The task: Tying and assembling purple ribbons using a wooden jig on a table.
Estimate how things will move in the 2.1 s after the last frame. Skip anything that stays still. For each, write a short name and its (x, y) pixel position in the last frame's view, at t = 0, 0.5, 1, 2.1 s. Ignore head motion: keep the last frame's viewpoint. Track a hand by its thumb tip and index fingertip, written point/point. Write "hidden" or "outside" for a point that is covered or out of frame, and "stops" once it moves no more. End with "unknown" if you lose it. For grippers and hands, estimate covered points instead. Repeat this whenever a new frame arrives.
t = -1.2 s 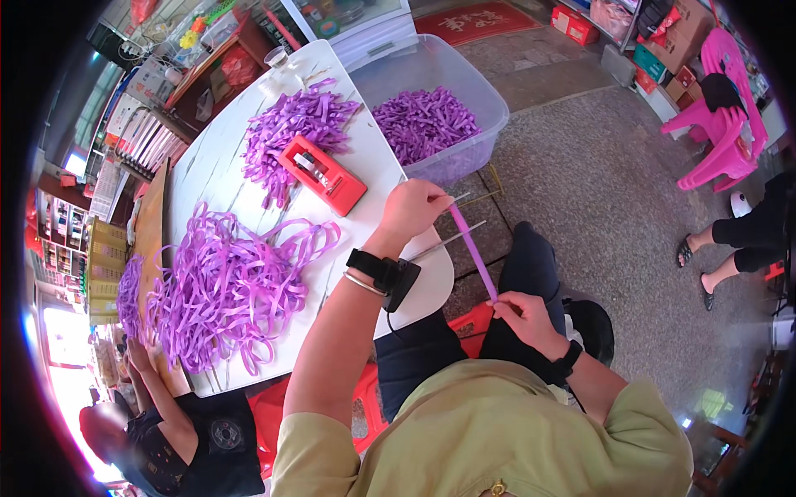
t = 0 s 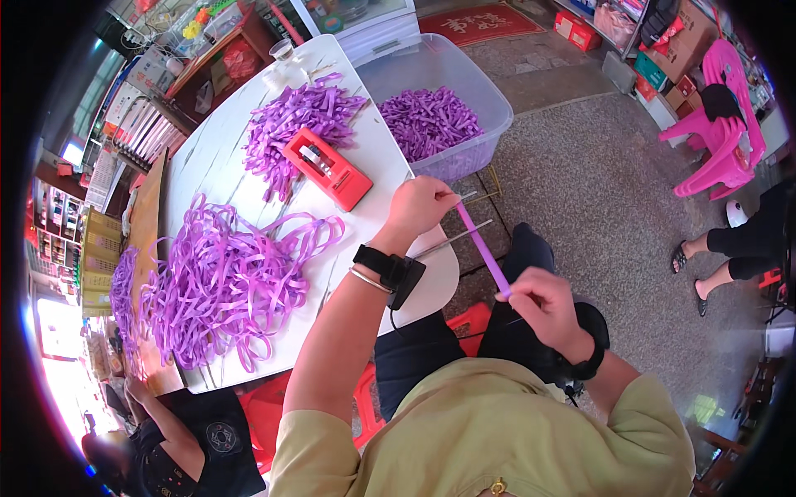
purple ribbon strip: (483, 247) (459, 193) (456, 199) (464, 216)
left hand: (454, 202)/(448, 201) (435, 181)/(428, 179) (440, 185)/(435, 183) (456, 200)/(448, 197)
right hand: (513, 296)/(505, 297) (453, 153)/(438, 164) (448, 156)/(442, 167) (472, 234)/(470, 233)

